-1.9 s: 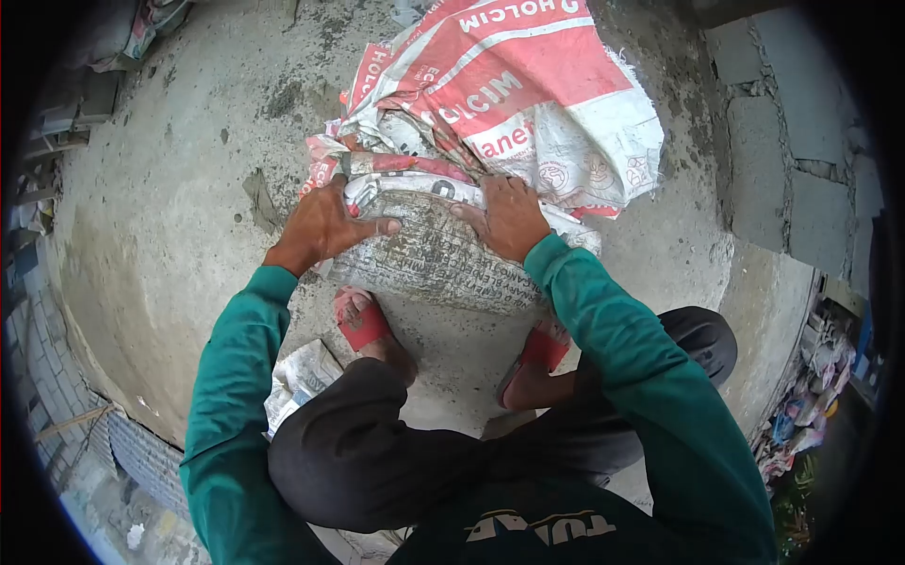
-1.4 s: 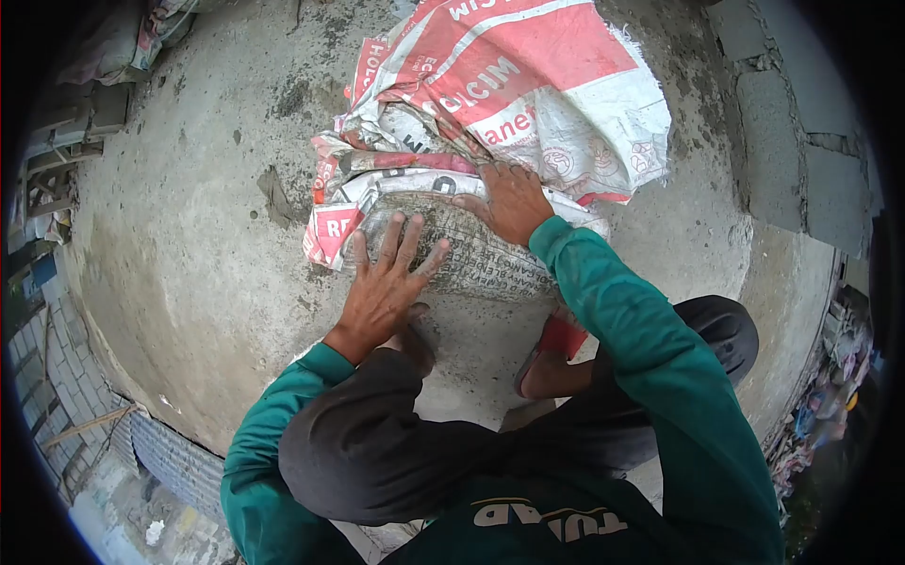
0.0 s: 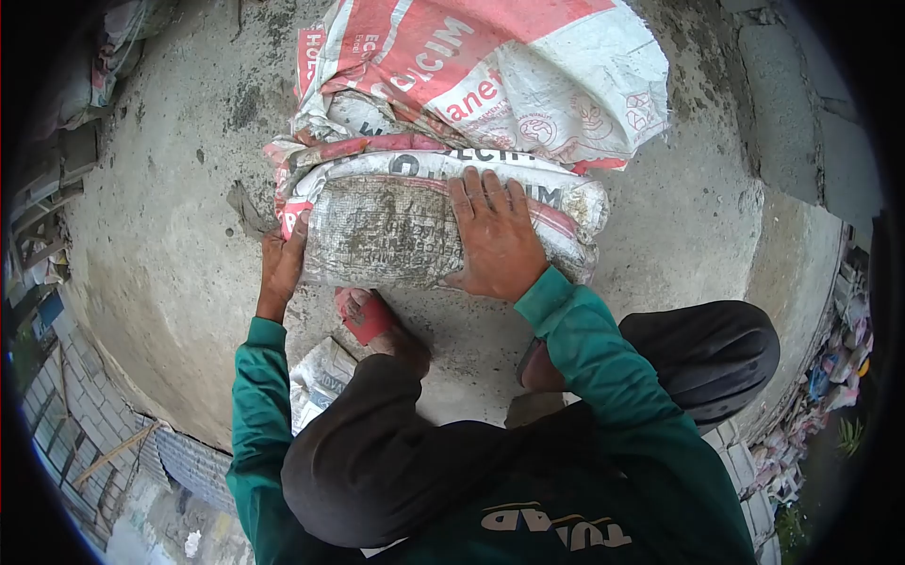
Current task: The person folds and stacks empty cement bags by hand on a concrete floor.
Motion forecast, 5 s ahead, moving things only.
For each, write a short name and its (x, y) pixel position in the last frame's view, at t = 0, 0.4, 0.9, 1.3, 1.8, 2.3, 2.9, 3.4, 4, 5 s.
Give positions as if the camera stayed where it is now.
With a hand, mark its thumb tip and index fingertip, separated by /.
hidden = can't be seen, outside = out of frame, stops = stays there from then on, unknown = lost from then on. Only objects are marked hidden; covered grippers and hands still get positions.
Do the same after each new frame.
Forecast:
bundle of red and white cement bags: (441, 212) (427, 153) (440, 118) (451, 91) (418, 78) (416, 146) (349, 183) (385, 192) (397, 201) (437, 209)
blue and white Advance cement bag: (320, 381) (320, 381) (320, 381) (320, 381) (320, 381) (320, 381) (320, 381) (320, 381) (320, 381) (350, 403)
left hand: (302, 215)/(304, 234) (310, 99)/(321, 128) (379, 180)/(428, 71) (384, 122)/(432, 15) (391, 155)/(361, 149) (348, 130)/(336, 124) (399, 245)/(311, 181) (373, 317)/(432, 320) (322, 243)/(361, 214) (332, 404)/(330, 411)
right hand: (451, 268)/(458, 178) (471, 188)/(480, 106) (474, 118)/(488, 62) (516, 127)/(509, 16) (527, 71)/(524, 12) (457, 202)/(472, 184) (379, 318)/(386, 277) (325, 172)/(333, 99) (382, 128)/(444, 66) (457, 156)/(478, 137)

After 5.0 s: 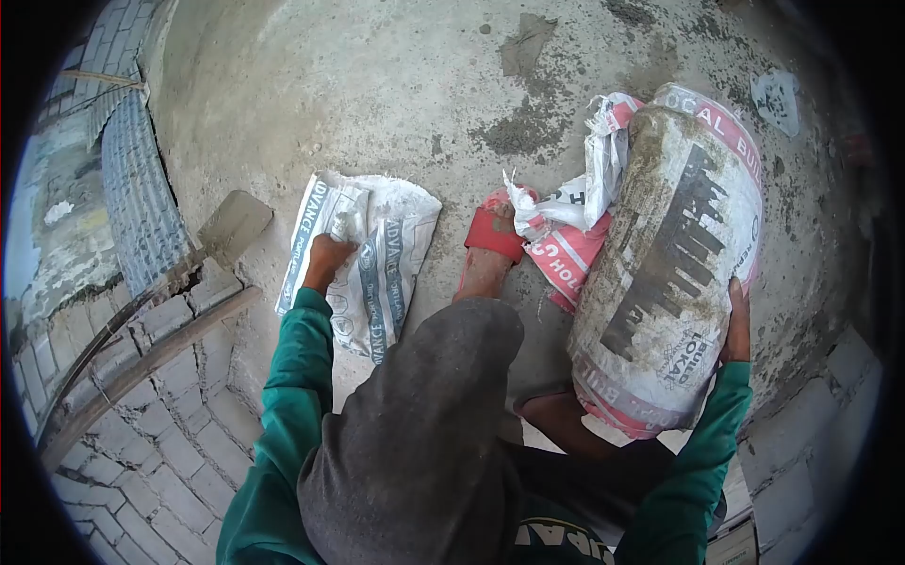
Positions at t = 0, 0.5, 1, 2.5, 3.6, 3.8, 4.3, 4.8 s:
bundle of red and white cement bags: (665, 261) (666, 262) (669, 262) (672, 264) (636, 205) (629, 194) (659, 200) (648, 197)
blue and white Advance cement bag: (362, 261) (400, 68) (574, 18) outside stops
left hand: (351, 247)/(337, 247) (457, 31)/(445, 24) (497, 28)/(486, 11) (631, 226)/(626, 232) (565, 177)/(561, 180) (576, 182)/(579, 179) (584, 181)/(572, 179) (475, 86)/(498, 95)
right hand: (735, 278)/(727, 269) (732, 278)/(734, 277) (729, 278)/(732, 277) (751, 257)/(714, 251) (706, 176)/(723, 173) (645, 161)/(691, 124) (750, 191)/(792, 147) (606, 173)/(657, 109)

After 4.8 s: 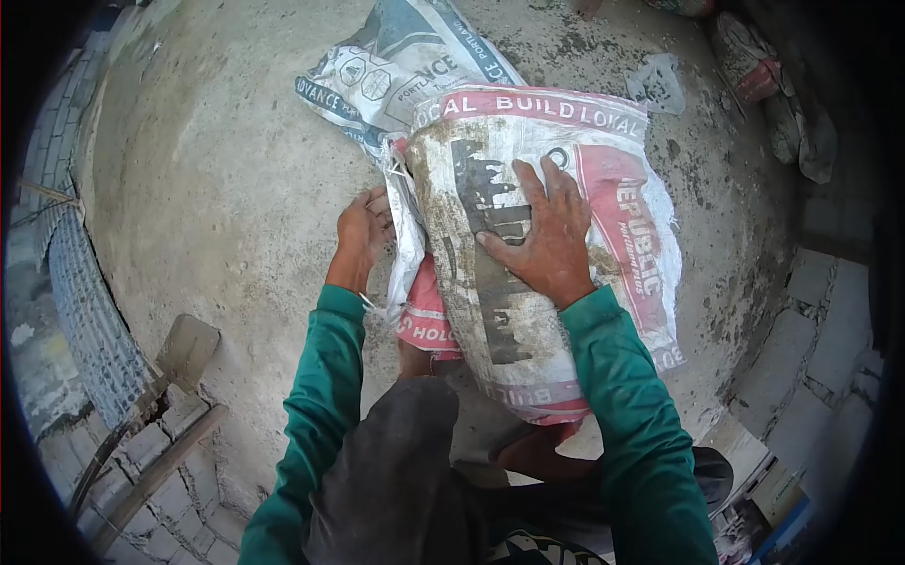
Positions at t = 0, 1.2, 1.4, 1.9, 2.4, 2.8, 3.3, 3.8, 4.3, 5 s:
bundle of red and white cement bags: (534, 247) (536, 242) (534, 244) (527, 249) (532, 252) (530, 252) (533, 252) (550, 254) (558, 256) (520, 267)
blue and white Advance cement bag: (403, 68) (404, 63) (401, 66) (393, 79) (403, 79) (390, 91) (361, 120) (423, 90) (542, 114) (462, 60)
left hand: (364, 185)/(388, 186) (415, 105)/(407, 105) (383, 105)/(394, 106) (399, 137)/(391, 131) (366, 120)/(375, 121) (343, 143)/(329, 144) (358, 171)/(334, 147) (460, 82)/(453, 85) (502, 184)/(479, 156) (448, 74)/(450, 62)
right hand: (490, 239)/(523, 163) (489, 235)/(521, 166) (487, 234)/(520, 165) (491, 232)/(522, 165) (491, 231)/(521, 167) (489, 232)/(519, 168) (492, 229)/(521, 166) (490, 228)/(519, 167) (587, 179)/(641, 151) (540, 194)/(557, 186)

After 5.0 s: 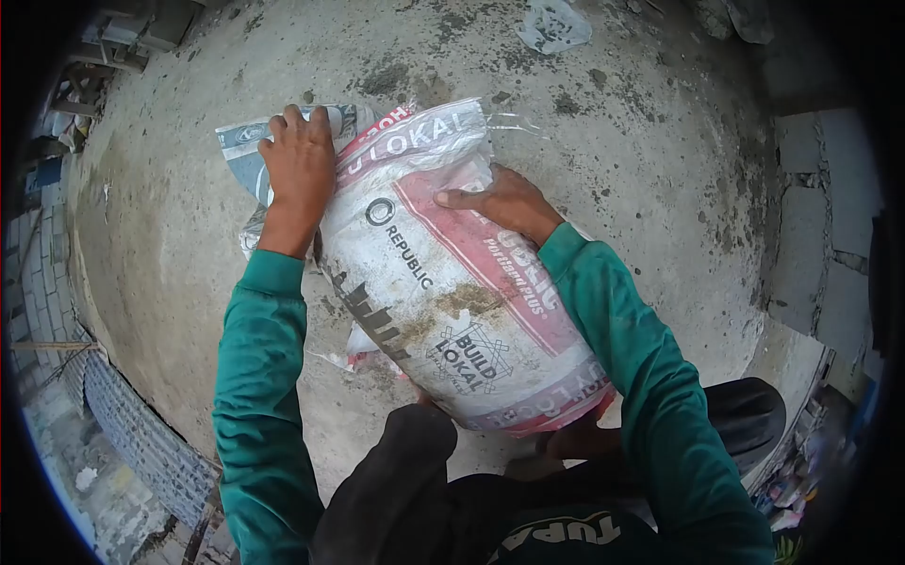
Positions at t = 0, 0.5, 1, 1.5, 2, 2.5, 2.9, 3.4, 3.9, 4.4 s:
bundle of red and white cement bags: (460, 275) (456, 282) (478, 289) (514, 310) (500, 307) (496, 305) (481, 314) (499, 352) (501, 333) (494, 326)
blue and white Advance cement bag: (254, 162) (288, 151) (308, 137) (403, 138) (368, 152) (349, 185) (335, 148) (370, 175) (373, 180) (368, 188)
left hand: (317, 133)/(315, 121) (333, 192)/(314, 163) (404, 99)/(395, 90) (441, 213)/(450, 190) (352, 251)/(344, 233) (362, 307)/(349, 309) (351, 206)/(342, 173) (443, 220)/(440, 204) (464, 199)/(457, 195) (440, 236)/(420, 212)
right hand: (443, 201)/(472, 178) (437, 209)/(492, 165) (433, 213)/(488, 166) (428, 226)/(465, 187) (407, 285)/(427, 206) (505, 165)/(536, 123) (468, 250)/(467, 205) (460, 259)/(459, 231) (445, 277)/(472, 219) (464, 233)/(478, 180)

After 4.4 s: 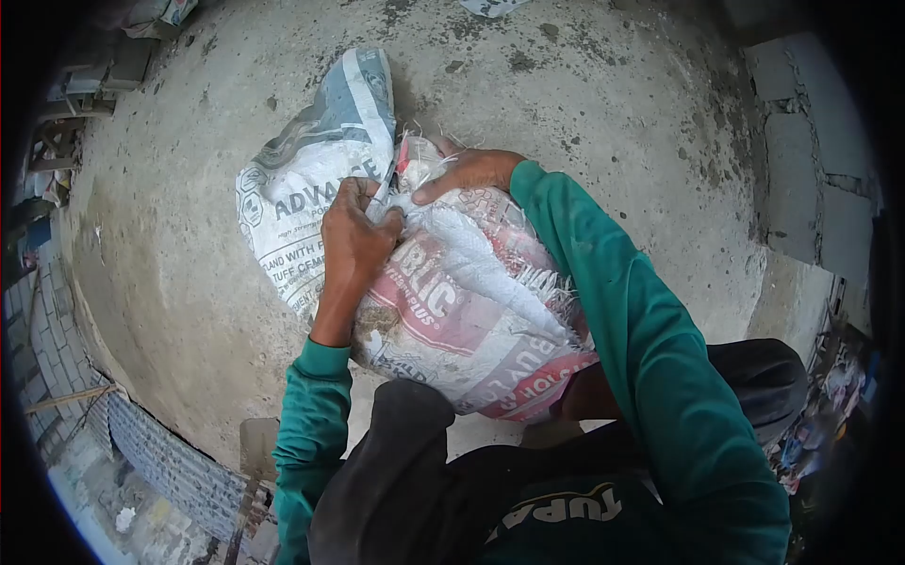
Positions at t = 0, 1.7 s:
bundle of red and white cement bags: (467, 290) (465, 318)
left hand: (394, 209)/(372, 190) (331, 238)/(323, 220)
right hand: (420, 202)/(434, 150) (452, 199)/(439, 189)

